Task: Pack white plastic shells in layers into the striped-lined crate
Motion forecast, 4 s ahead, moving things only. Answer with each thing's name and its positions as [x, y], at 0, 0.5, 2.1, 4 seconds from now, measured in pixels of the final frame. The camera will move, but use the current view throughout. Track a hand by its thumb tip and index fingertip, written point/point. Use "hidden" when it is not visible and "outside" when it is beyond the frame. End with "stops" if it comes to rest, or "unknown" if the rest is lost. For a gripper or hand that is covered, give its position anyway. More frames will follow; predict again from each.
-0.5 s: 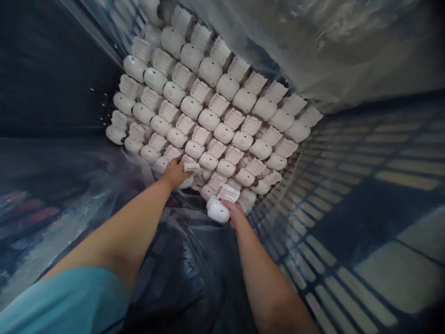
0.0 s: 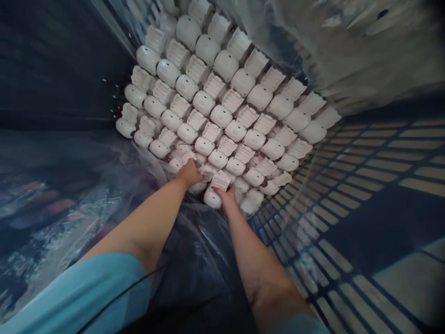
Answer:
white plastic shell: [200, 179] [196, 175] hidden [132, 251]
stack of white plastic shells: [216, 191] [215, 193] hidden outside

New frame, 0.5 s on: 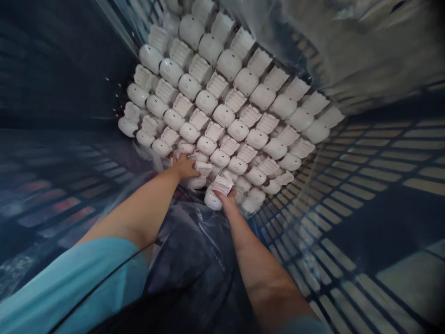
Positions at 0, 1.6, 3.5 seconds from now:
white plastic shell: [200, 175] hidden [135, 250]
stack of white plastic shells: [218, 193] hidden outside

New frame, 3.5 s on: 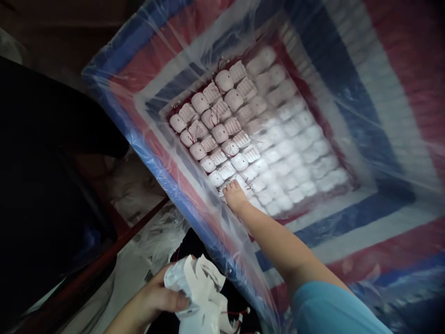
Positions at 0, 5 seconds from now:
stack of white plastic shells: [200, 296] [216, 275]
left hand: [183, 307]/[201, 276] [205, 239]/[214, 239]
right hand: [226, 195]/[220, 193] [258, 195]/[249, 190]

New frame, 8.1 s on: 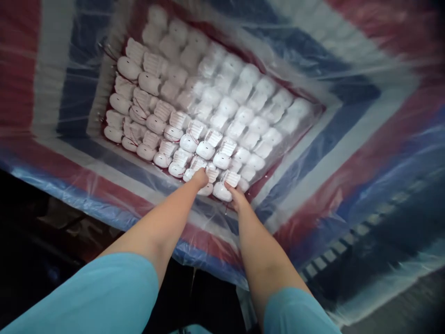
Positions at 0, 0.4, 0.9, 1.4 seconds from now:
left hand: [208, 176]/[206, 173] [209, 177]/[206, 171] [215, 182]/[218, 174] [216, 192]/[220, 183]

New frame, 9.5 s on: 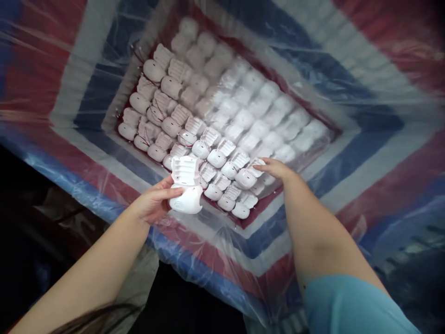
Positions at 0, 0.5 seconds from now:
white plastic shell: [250, 174] [271, 183]
right hand: [252, 168]/[251, 164] [269, 177]/[272, 172]

